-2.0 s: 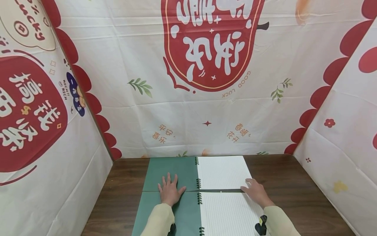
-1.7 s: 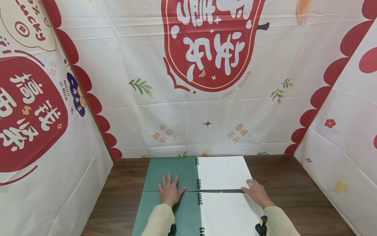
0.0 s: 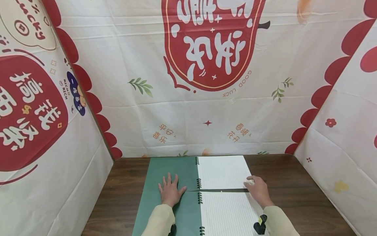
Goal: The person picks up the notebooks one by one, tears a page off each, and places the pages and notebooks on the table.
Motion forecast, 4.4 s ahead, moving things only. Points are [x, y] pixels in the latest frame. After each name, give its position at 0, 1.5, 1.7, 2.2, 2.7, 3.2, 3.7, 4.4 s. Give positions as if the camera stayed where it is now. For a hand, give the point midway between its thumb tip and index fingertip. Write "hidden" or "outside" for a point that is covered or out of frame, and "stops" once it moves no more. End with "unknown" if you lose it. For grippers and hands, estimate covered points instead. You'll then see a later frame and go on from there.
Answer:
right hand: [252, 182] [244, 181] [245, 179] [253, 169] [254, 171] [251, 175] stops

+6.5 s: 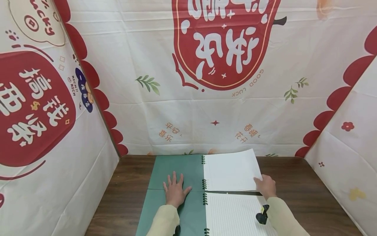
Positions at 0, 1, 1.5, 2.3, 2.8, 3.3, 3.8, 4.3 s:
white lined notebook page: [232, 171] [233, 172] [232, 172] [237, 166] [226, 166] [216, 168] [209, 171] [204, 171]
right hand: [264, 178] [268, 179] [266, 177] [265, 178] [254, 178] [245, 177] [241, 176] [249, 183]

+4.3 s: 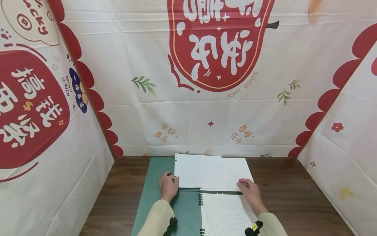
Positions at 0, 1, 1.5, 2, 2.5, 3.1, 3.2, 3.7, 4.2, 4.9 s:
left hand: [183, 181] [190, 188] [196, 211] unknown
right hand: [244, 183] [255, 205] [254, 205] [250, 206] [256, 201] [264, 203] [265, 204] [267, 203] stops

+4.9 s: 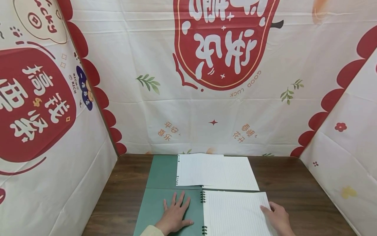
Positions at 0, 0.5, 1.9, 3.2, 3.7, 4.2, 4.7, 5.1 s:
white lined notebook page: [237, 216] [238, 215] [238, 215] [241, 215] [244, 214] [231, 213] [220, 211] [211, 211]
right hand: [270, 204] [269, 205] [270, 205] [276, 202] [271, 202] [260, 201] [254, 200] [248, 199]

